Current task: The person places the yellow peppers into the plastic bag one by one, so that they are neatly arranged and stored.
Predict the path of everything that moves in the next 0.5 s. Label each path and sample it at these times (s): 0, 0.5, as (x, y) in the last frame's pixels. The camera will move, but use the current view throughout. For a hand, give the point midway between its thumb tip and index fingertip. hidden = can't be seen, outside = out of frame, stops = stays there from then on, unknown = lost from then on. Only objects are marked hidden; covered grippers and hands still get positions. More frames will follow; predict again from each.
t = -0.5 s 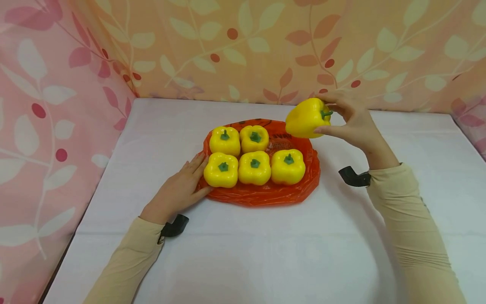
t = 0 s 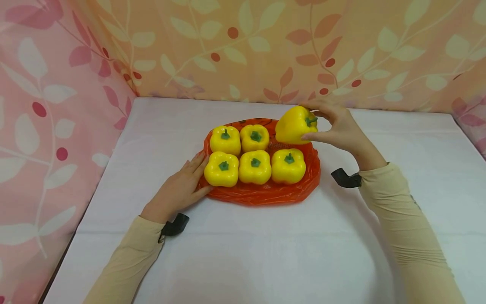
yellow bell pepper: (295, 126) (289, 133)
right hand: (301, 121) (289, 129)

